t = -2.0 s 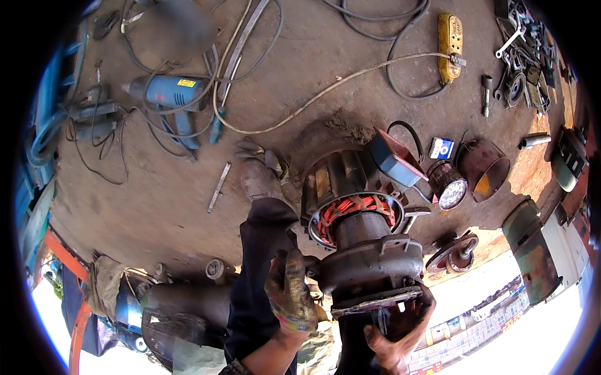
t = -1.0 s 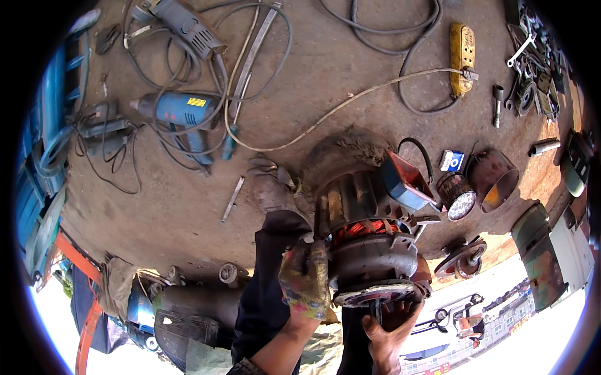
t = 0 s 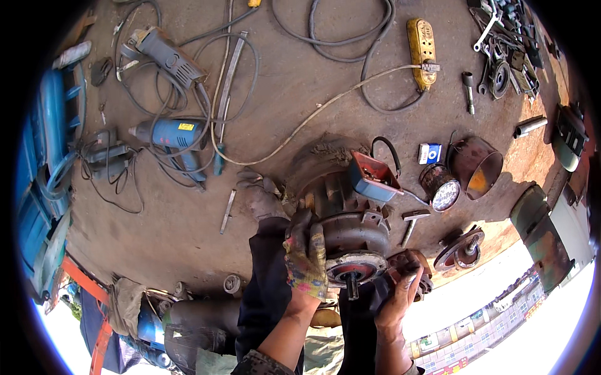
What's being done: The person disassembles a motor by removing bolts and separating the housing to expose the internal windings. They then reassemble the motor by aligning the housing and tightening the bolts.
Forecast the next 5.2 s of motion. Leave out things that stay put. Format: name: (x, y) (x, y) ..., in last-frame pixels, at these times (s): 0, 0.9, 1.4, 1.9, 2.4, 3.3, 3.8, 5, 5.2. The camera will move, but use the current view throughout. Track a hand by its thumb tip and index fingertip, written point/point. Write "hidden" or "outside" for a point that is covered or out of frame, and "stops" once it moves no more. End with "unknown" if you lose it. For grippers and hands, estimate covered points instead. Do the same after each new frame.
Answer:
motor end cover with flange and rotor shaft: (351, 249) (345, 246) (335, 246) (335, 250) (341, 252) (351, 252) (351, 249) stops
left hand: (316, 235)/(309, 219) (310, 237)/(303, 220) (292, 202)/(283, 193) (291, 204)/(287, 200) (290, 211)/(295, 205) (321, 245)/(312, 234) (327, 227)/(310, 204) (309, 221)/(310, 217) (311, 221)/(310, 217)
right hand: (414, 273)/(405, 250) (412, 223)/(384, 216) (409, 215)/(382, 213) (404, 214)/(379, 216) (399, 238)/(395, 229) (359, 285)/(352, 310) (412, 248)/(408, 233) (395, 263)/(383, 244) (421, 256)/(396, 236)

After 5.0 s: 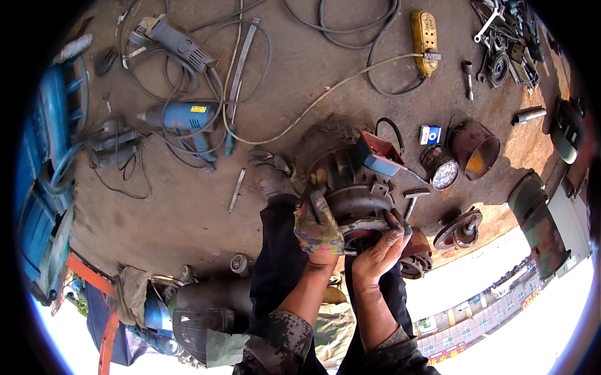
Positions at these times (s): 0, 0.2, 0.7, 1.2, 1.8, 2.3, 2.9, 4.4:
motor end cover with flange and rotor shaft: (360, 214) (360, 215) (354, 211) (349, 208) (341, 199) (334, 193) (308, 181) (324, 196)
left hand: (320, 194)/(319, 191) (322, 194)/(319, 191) (331, 193)/(321, 189) (325, 193)/(314, 190) (318, 190)/(307, 183) (307, 167)/(295, 164) (268, 165)/(281, 143) (299, 172)/(302, 164)
right hand: (400, 232)/(387, 215) (423, 226)/(399, 208) (410, 199)/(388, 198) (403, 197)/(389, 199) (393, 190)/(382, 192) (391, 181)/(384, 174) (469, 152)/(476, 149) (469, 139)/(471, 134)

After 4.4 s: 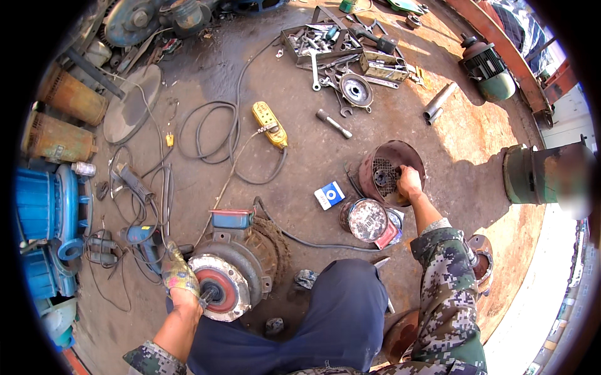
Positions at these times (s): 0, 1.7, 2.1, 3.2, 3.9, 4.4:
motor end cover with flange and rotor shaft: (223, 283) (197, 285) (198, 283) (220, 281) stops
small dark bolts: hidden hidden hidden (309, 297) (271, 324) (272, 328)
left hand: (172, 244)/(186, 247) (151, 257)/(166, 254) (162, 250)/(181, 248) (179, 285)/(179, 272) (257, 324)/(260, 314) (265, 334)/(263, 323)
right hand: (401, 178)/(399, 173) (370, 181)/(380, 173) (373, 170)/(372, 167) (301, 307)/(304, 302) (275, 336)/(271, 326) (276, 332)/(275, 325)

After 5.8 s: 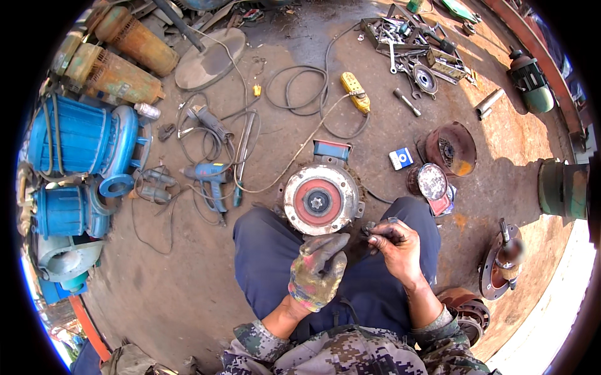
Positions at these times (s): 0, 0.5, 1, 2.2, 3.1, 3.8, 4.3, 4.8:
small dark bolts: (372, 235) (368, 211) stops
left hand: (343, 258)/(345, 237) (343, 224)/(308, 180) (341, 223)/(310, 182) (343, 224)/(306, 183) stops
right hand: (369, 239)/(370, 233) (369, 216)/(369, 210) stops

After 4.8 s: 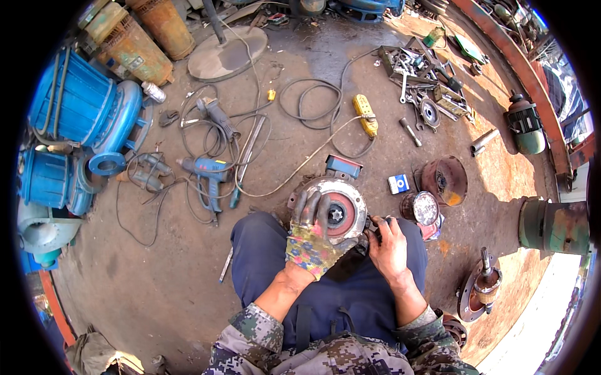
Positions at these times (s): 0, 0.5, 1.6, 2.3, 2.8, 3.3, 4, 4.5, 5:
motor end cover with flange and rotor shaft: (335, 211) (335, 210) (335, 211) (334, 211) (333, 212) (327, 216) (326, 221) (329, 224) (331, 220)
left hand: (353, 238)/(326, 193) (353, 239)/(326, 194) (353, 238)/(327, 195) (353, 238)/(327, 196) (332, 228)/(319, 197) (307, 179)/(297, 190) (306, 195)/(297, 199) (303, 214)/(296, 212) (302, 202)/(296, 209)
right hand: (373, 232)/(372, 223) (371, 232)/(372, 223) (372, 230)/(374, 222) (370, 232)/(371, 225) (372, 217)/(377, 208) (364, 181)/(362, 185) (363, 187)/(362, 200) (359, 207)/(357, 215) (359, 209)/(360, 206)

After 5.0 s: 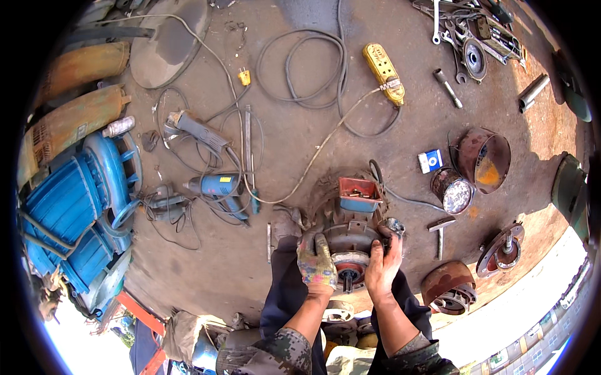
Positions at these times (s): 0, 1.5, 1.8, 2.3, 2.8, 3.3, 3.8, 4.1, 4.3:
motor end cover with flange and rotor shaft: (350, 253) (352, 251) (354, 250) (353, 250) (354, 254) (345, 253) (318, 251) (303, 251) (293, 248)
left hand: (320, 236)/(317, 232) (323, 242)/(322, 230) (326, 240)/(326, 227) (325, 240)/(324, 228) (325, 249)/(318, 233) (296, 245)/(305, 231) (290, 245)/(275, 234) (276, 249)/(266, 243) (261, 248)/(254, 244)
right hand: (377, 241)/(381, 229) (382, 261)/(384, 244) (392, 258)/(389, 245) (391, 263)/(382, 249) (371, 279)/(385, 268) (364, 286)/(373, 276) (354, 286)/(363, 276) (349, 289)/(360, 277) (349, 295)/(359, 280)

